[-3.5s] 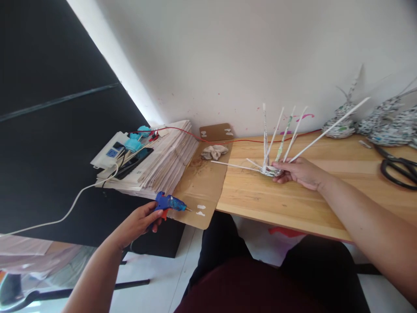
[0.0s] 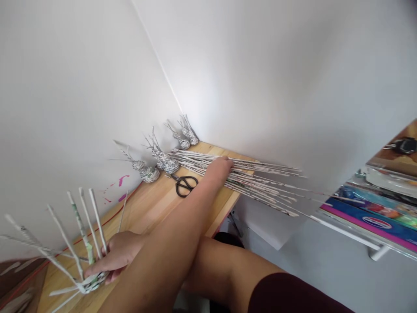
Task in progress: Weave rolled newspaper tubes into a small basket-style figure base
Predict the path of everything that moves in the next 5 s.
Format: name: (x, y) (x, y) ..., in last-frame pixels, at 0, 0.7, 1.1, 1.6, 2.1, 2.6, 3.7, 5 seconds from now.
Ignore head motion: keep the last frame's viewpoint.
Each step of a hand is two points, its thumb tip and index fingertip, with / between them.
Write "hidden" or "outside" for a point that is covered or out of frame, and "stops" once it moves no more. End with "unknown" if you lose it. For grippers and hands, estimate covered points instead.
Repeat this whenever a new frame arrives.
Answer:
woven newspaper basket base with spokes: hidden hidden (92, 282) (91, 276) (88, 280) (89, 279) (89, 278) (102, 254)
long rolled newspaper tube: hidden (231, 163) (218, 162) (139, 218) outside hidden outside outside
left hand: (230, 168)/(232, 169) (240, 174)/(243, 176) (246, 179)/(245, 180) outside/(181, 298) outside unknown

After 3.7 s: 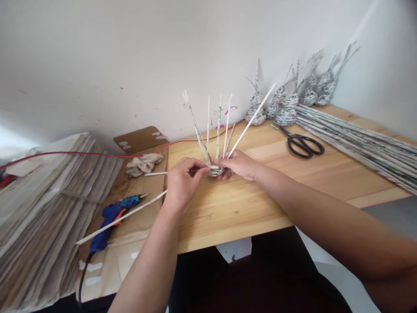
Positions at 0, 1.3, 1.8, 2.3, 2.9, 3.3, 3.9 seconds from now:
woven newspaper basket base with spokes: (216, 170) (226, 159) stops
long rolled newspaper tube: (145, 205) (175, 165) (172, 166) stops
left hand: (208, 169)/(206, 169) (221, 154)/(221, 153) (218, 156)/(217, 155) stops
right hand: (211, 162)/(214, 169) (222, 152)/(223, 157) (224, 152)/(223, 157) (223, 152)/(223, 157) (221, 152)/(223, 158) (221, 152)/(222, 157) (222, 159)/(224, 158)

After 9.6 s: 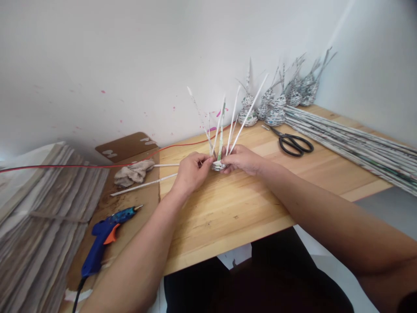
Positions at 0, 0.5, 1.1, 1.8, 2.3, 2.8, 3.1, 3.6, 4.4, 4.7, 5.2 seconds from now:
woven newspaper basket base with spokes: (218, 165) (219, 166) (219, 167) (218, 167) (217, 165) (219, 164) (219, 164) (220, 164) (218, 163) (219, 164) (219, 151)
long rolled newspaper tube: (160, 179) (160, 179) (160, 179) (160, 178) (158, 176) (157, 176) (158, 178) (158, 178) (158, 177) (158, 175) (156, 159)
left hand: (212, 159)/(214, 162) (214, 165)/(214, 167) (214, 166)/(214, 168) (214, 167)/(214, 169) (209, 163)/(214, 163) (216, 167)/(216, 160) (216, 167)/(215, 162) (216, 166)/(216, 162) (217, 166)/(215, 162) (218, 167)/(210, 147) (216, 161)/(213, 163)
right hand: (219, 165)/(219, 160) (220, 166)/(220, 160) (217, 169)/(218, 165) (216, 171)/(215, 168) (215, 167)/(218, 163) (214, 159)/(216, 160) (213, 159)/(217, 161) (213, 158)/(216, 161) (213, 165)/(219, 164) (214, 165)/(216, 164) (222, 147)/(223, 151)

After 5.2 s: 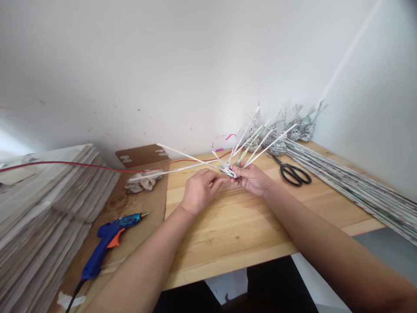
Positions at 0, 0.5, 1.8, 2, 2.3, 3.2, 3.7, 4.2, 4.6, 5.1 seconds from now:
woven newspaper basket base with spokes: (228, 171) (226, 175) (226, 184) (225, 186) (225, 188) (224, 188) (224, 185) (224, 183) stops
long rolled newspaper tube: (173, 171) (147, 154) (138, 193) (139, 200) (140, 206) (137, 212) (132, 192) (134, 203) (133, 186) (148, 184)
left hand: (225, 180)/(221, 181) (226, 180)/(220, 162) (223, 186)/(220, 179) (223, 189)/(219, 187) (224, 193)/(219, 189) (222, 191)/(218, 186) (222, 184)/(218, 182) (220, 181)/(220, 173) (218, 178)/(218, 169) (219, 176)/(208, 164)
right hand: (231, 168)/(231, 171) (229, 173)/(227, 175) (224, 181)/(223, 183) (223, 183)/(223, 185) (222, 186)/(223, 187) (221, 189)/(223, 190) (222, 185)/(220, 186) (221, 183)/(221, 185) (221, 181)/(222, 183) (222, 181)/(218, 181)

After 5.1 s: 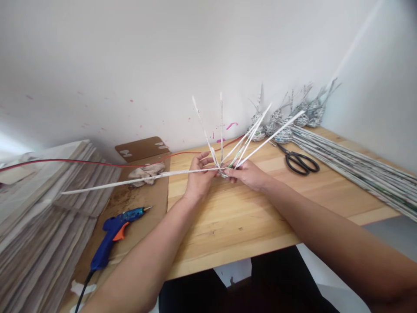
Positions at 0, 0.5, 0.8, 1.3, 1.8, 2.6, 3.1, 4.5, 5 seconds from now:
woven newspaper basket base with spokes: (224, 173) (225, 172) (223, 173) (221, 176) (221, 177) (230, 179) (228, 175) stops
long rolled newspaper tube: (147, 178) (140, 175) (145, 166) (150, 168) (144, 173) (164, 236) (153, 181) (153, 185) (167, 171)
left hand: (220, 168)/(209, 155) (219, 169)/(219, 163) (216, 169)/(216, 161) (219, 167)/(218, 160) (220, 169)/(221, 161) (221, 171)/(215, 162) (220, 165)/(218, 173) (225, 175)/(223, 158) (226, 171)/(215, 164)
right hand: (223, 173)/(220, 173) (223, 171)/(223, 174) (223, 172)/(221, 173) (221, 176)/(220, 177) (221, 179)/(218, 178) (230, 181)/(227, 181) (232, 174)/(229, 174) stops

